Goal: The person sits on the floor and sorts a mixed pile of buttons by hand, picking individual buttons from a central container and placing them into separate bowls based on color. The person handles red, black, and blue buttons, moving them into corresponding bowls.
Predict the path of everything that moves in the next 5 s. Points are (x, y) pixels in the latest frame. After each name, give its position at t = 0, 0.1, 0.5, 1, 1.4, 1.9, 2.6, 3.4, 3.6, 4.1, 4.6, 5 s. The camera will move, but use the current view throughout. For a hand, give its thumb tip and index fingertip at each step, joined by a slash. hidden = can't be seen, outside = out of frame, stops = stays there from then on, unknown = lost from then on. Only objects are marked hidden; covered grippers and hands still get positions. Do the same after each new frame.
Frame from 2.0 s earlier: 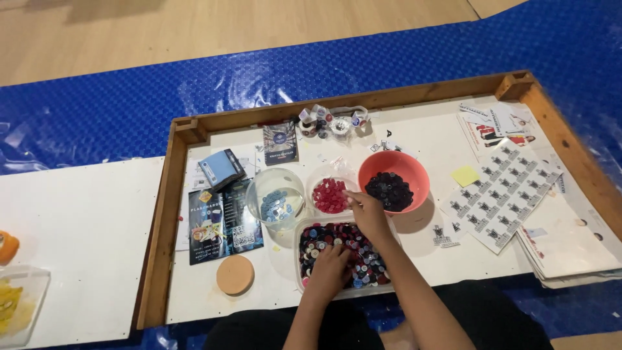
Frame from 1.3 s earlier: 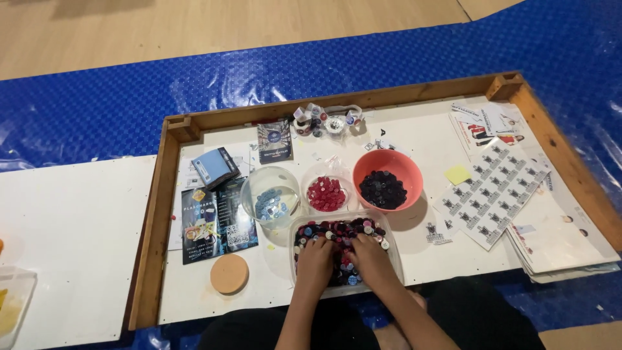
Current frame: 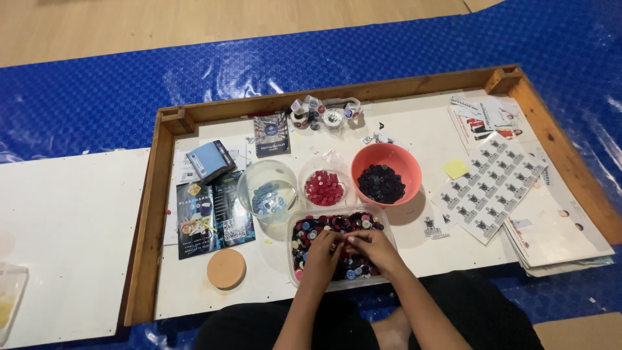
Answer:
red button: (346, 238) (346, 237) (338, 214) hidden hidden hidden hidden hidden hidden hidden hidden hidden
red button: hidden hidden hidden hidden hidden hidden hidden hidden hidden (345, 241) (343, 243) (332, 187)
left hand: (342, 245)/(345, 239) (343, 244)/(345, 239) (333, 242)/(332, 233) (344, 261)/(336, 234) (327, 250)/(334, 241) (332, 252)/(332, 240) (355, 256)/(347, 242) (330, 247)/(330, 243) (328, 249)/(327, 244) (333, 249)/(331, 247) (343, 249)/(339, 245) (344, 261)/(336, 239)
right hand: (347, 239)/(343, 235) (345, 238)/(341, 233) (344, 213)/(338, 205) (349, 191)/(338, 182) (351, 255)/(351, 249) (346, 248)/(344, 246) (355, 239)/(354, 238) (346, 244)/(342, 239) (337, 246)/(338, 237) (346, 242)/(343, 238) (342, 244)/(340, 238) (336, 194)/(328, 183)

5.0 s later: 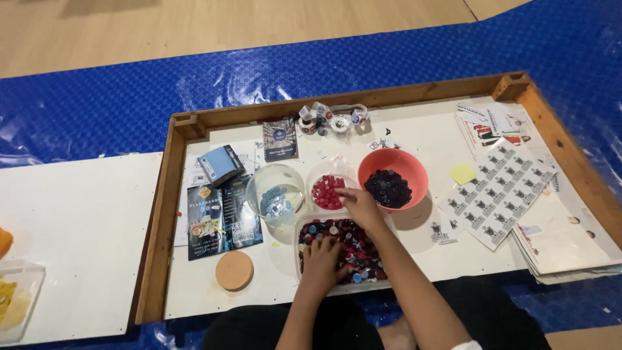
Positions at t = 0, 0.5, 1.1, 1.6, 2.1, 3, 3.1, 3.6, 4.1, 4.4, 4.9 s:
left hand: (350, 266)/(342, 244) (335, 253)/(339, 253) (326, 249)/(333, 244) (338, 270)/(341, 256) (354, 244)/(358, 237) (368, 211)/(369, 214) (346, 233)/(346, 236) (343, 262)/(341, 255) (347, 237)/(351, 231) (343, 237)/(342, 234) (342, 246)/(343, 239)
right hand: (342, 199)/(335, 188) (356, 254)/(352, 248) (357, 258)/(356, 253) (371, 248)/(370, 239) (374, 246)/(372, 239) (353, 270)/(353, 253) (355, 270)/(357, 260) (356, 266)/(359, 261) stops

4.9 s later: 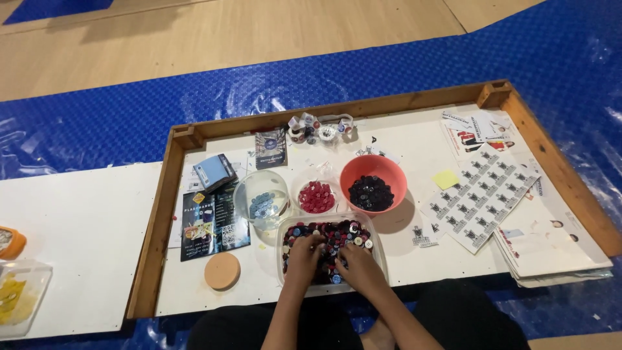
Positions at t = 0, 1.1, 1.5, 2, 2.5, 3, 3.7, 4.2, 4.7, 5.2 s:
left hand: (322, 246)/(324, 239) (318, 250)/(316, 236) (328, 242)/(327, 240) (326, 235)/(330, 229) (355, 196)/(357, 192) (332, 214)/(334, 205) (324, 269)/(330, 258) (294, 250)/(302, 244) (327, 263)/(319, 251) (319, 250)/(300, 231)
right hand: (336, 261)/(341, 261) (335, 259)/(339, 258) (336, 261)/(340, 259) (336, 260)/(340, 258) (336, 262)/(337, 251) (335, 263)/(338, 261) (338, 246)/(336, 244) (322, 251)/(320, 245) (335, 242)/(328, 240) (331, 244)/(324, 234)

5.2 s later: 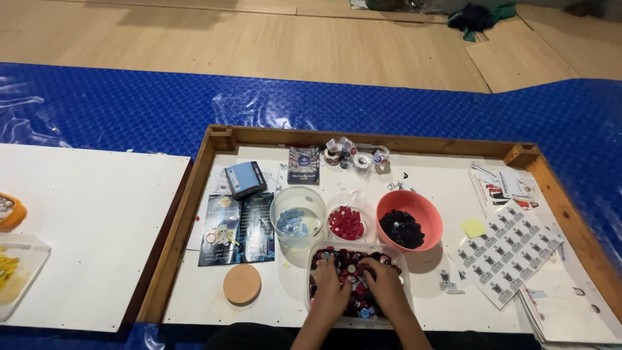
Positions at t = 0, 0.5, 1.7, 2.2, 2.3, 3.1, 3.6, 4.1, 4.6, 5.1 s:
left hand: (350, 278)/(331, 254) (346, 278)/(347, 279) (330, 272)/(332, 269) (324, 277)/(333, 272) (321, 277)/(331, 273) (321, 278)/(331, 269) (324, 285)/(331, 269) (326, 299)/(332, 274) (327, 289)/(329, 292) (337, 277)/(336, 267)
right hand: (366, 274)/(359, 262) (348, 271)/(346, 263) (334, 285)/(343, 270) (333, 306)/(335, 279) (338, 290)/(342, 278) (347, 287)/(347, 286) (324, 306)/(324, 303) (357, 279)/(361, 279) (347, 283)/(349, 281) (349, 282)/(349, 278)

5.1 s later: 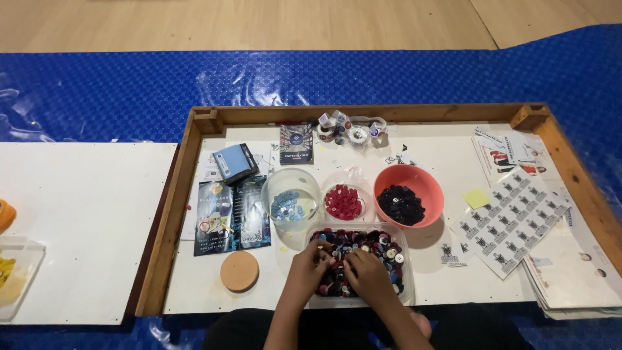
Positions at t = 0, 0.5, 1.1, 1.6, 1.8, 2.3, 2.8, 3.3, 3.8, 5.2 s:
light blue button: (322, 246) (324, 240) (286, 229) hidden hidden hidden hidden hidden hidden hidden
left hand: (332, 260)/(331, 250) (327, 248)/(327, 236) (290, 235)/(290, 222) (315, 239)/(316, 223) (319, 245)/(323, 240) (312, 262)/(316, 263) (292, 216)/(294, 211) (342, 256)/(341, 246) (344, 275)/(343, 265) (351, 273)/(340, 268)
right hand: (346, 263)/(346, 260) (346, 265)/(346, 266) (335, 283)/(330, 257) (318, 273)/(318, 249) (342, 263)/(333, 254) (337, 271)/(332, 265) (350, 281)/(347, 280) (355, 284)/(347, 268) (377, 269)/(377, 265) (365, 248)/(363, 247)

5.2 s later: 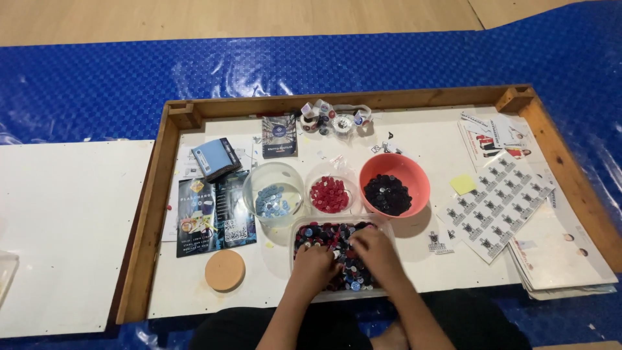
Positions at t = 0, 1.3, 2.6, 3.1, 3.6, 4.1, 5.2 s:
left hand: (339, 266)/(329, 262) (330, 266)/(336, 255) (329, 267)/(331, 247) (334, 284)/(328, 251) (338, 263)/(338, 246) (323, 254)/(325, 250) (339, 257)/(337, 253)
right hand: (353, 241)/(350, 240) (372, 236)/(366, 229) (356, 262)/(357, 243) (370, 285)/(366, 252) (358, 258)/(356, 249) (366, 257)/(365, 251) (394, 214)/(391, 211)

